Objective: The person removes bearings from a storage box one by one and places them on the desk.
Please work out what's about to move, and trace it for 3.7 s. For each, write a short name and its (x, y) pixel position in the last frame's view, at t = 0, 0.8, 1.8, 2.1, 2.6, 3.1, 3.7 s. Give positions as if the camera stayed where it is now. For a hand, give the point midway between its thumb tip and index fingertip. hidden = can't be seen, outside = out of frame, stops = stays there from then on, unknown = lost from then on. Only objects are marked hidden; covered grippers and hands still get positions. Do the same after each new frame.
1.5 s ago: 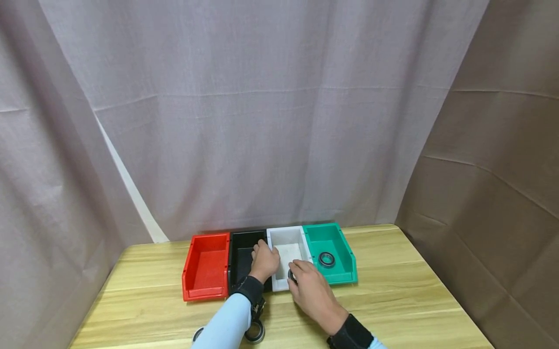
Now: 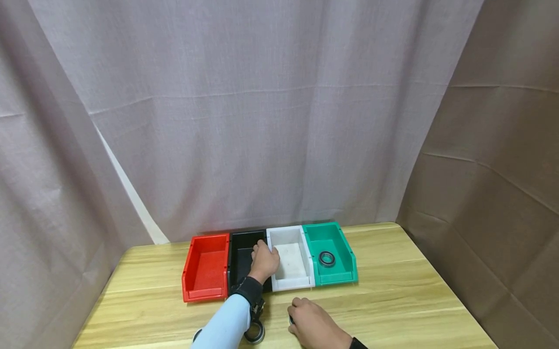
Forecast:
left hand: (278, 244) (279, 244) (278, 241) (290, 252) (302, 263) (315, 252) (316, 239)
right hand: (301, 324) (299, 325) (333, 267) (344, 263) stops

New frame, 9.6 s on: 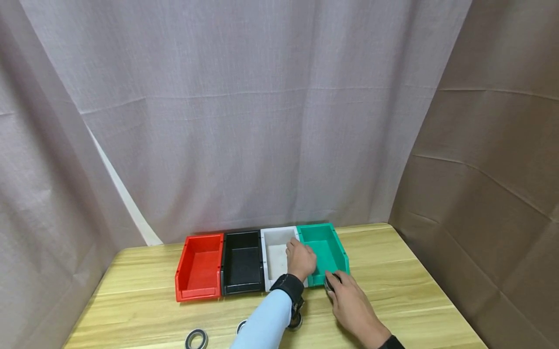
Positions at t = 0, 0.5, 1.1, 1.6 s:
black and silver ring bearing: (332, 284) (330, 301) (330, 308) (330, 309)
right hand: (336, 281) (334, 300) (334, 310) (335, 309)

